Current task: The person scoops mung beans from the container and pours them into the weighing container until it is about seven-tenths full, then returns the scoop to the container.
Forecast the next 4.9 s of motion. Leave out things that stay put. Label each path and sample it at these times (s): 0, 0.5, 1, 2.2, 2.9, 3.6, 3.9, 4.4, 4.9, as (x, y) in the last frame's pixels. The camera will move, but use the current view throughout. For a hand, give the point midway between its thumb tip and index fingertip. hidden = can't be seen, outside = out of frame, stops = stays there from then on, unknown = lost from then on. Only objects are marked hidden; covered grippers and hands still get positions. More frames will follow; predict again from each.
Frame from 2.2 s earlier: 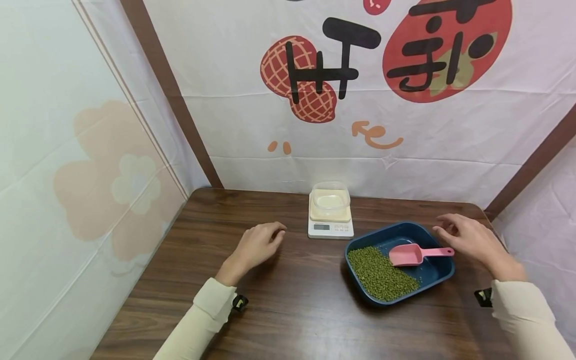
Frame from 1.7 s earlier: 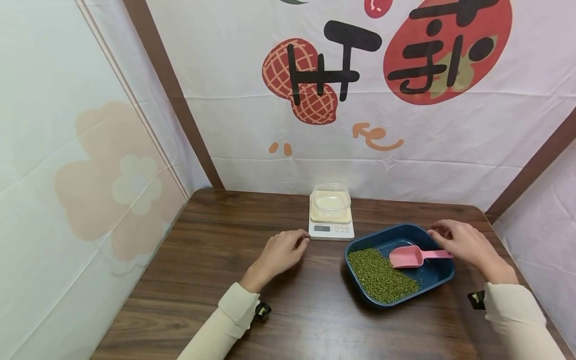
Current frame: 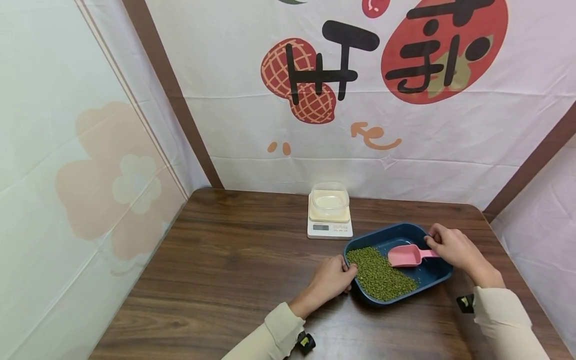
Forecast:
blue plastic tub of mung beans: (398, 264) (397, 265) (391, 266) (370, 267) (353, 268) (340, 269) stops
pink plastic scoop: (412, 256) (412, 258) (407, 261) (389, 266) (373, 270) (362, 271) stops
left hand: (340, 269) (338, 268) (331, 265) (311, 257) (298, 252) (282, 254) stops
right hand: (414, 239) (415, 242) (412, 246) (399, 254) (385, 259) (374, 262) (374, 262) (360, 256) (354, 272)

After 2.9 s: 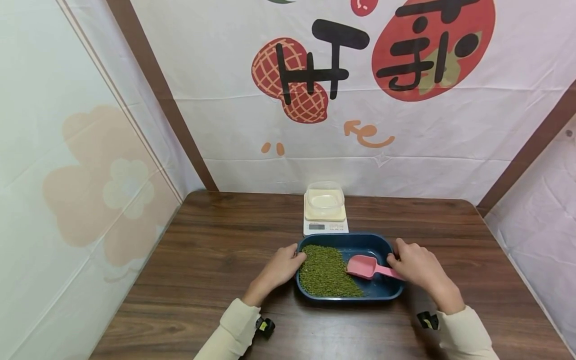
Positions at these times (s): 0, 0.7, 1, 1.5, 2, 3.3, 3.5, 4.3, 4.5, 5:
blue plastic tub of mung beans: (349, 267) (336, 268) stops
pink plastic scoop: (369, 268) (358, 270) (357, 270) (358, 270) (355, 270) (369, 257) (366, 259) (349, 259) (346, 259) (342, 259)
left hand: (293, 253) (278, 255) stops
right hand: (380, 257) (370, 260) (369, 260) (355, 255) (350, 271) (365, 258) (364, 259) (347, 260) (344, 260) (339, 259)

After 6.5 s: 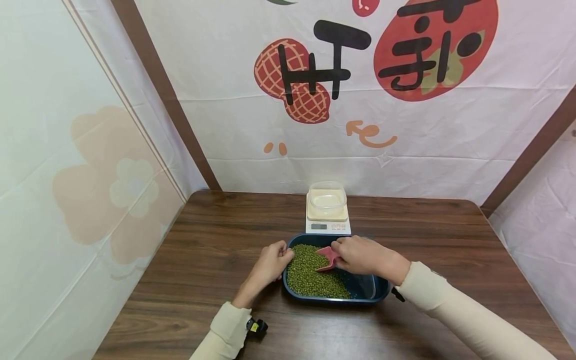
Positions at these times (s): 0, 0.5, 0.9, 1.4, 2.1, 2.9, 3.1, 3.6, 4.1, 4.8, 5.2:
pink plastic scoop: (330, 258) (324, 259) (320, 258) (317, 257) (315, 258) (314, 258) (314, 258) (314, 255) (317, 255) (323, 253) (326, 249)
right hand: (325, 258) (318, 259) (315, 259) (311, 260) (309, 260) (310, 260) (311, 260) (313, 258) (318, 257) (326, 256) (330, 252)

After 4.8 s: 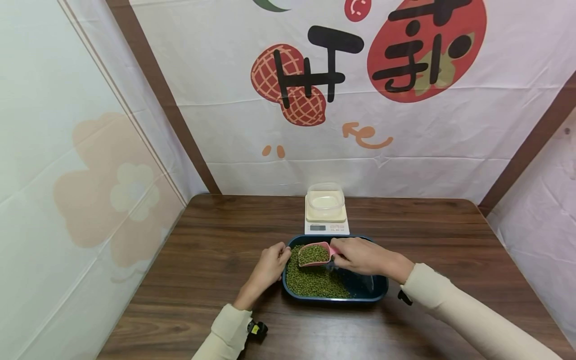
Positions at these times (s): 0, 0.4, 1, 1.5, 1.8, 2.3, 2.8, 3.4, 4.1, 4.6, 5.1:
pink plastic scoop: (321, 253) (324, 249) (327, 242) (330, 234) (331, 229) (333, 218) (334, 211) (337, 200) (337, 195) (339, 193) (340, 191)
right hand: (324, 256) (328, 252) (331, 246) (333, 238) (333, 232) (334, 223) (333, 216) (337, 206) (337, 201) (337, 200) (340, 196)

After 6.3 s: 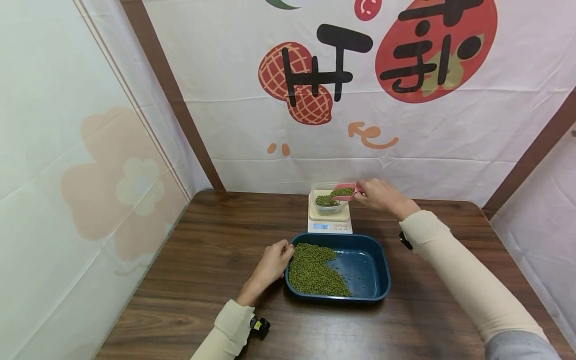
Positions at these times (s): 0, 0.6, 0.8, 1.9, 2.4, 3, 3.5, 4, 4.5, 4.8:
pink plastic scoop: (348, 190) (350, 190) (351, 190) (354, 188) (353, 190) (353, 202) (352, 218) (354, 227) (358, 245) (364, 255)
right hand: (346, 194) (348, 193) (348, 193) (350, 191) (349, 193) (352, 205) (354, 220) (355, 228) (361, 246) (366, 256)

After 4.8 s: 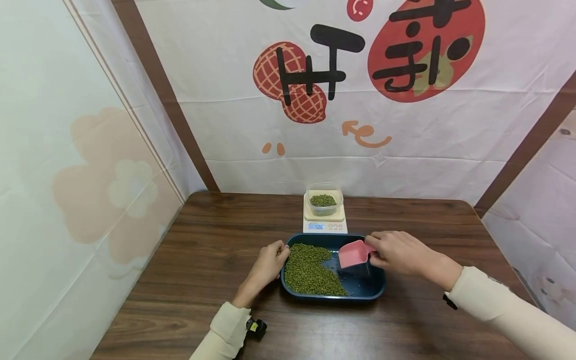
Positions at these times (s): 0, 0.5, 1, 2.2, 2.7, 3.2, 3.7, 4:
pink plastic scoop: (359, 252) (365, 260) (366, 267) (355, 269) (348, 270) (341, 271) (337, 271) (334, 271)
right hand: (361, 252) (362, 258) (362, 264) (352, 268) (346, 270) (340, 270) (335, 270) (331, 270)

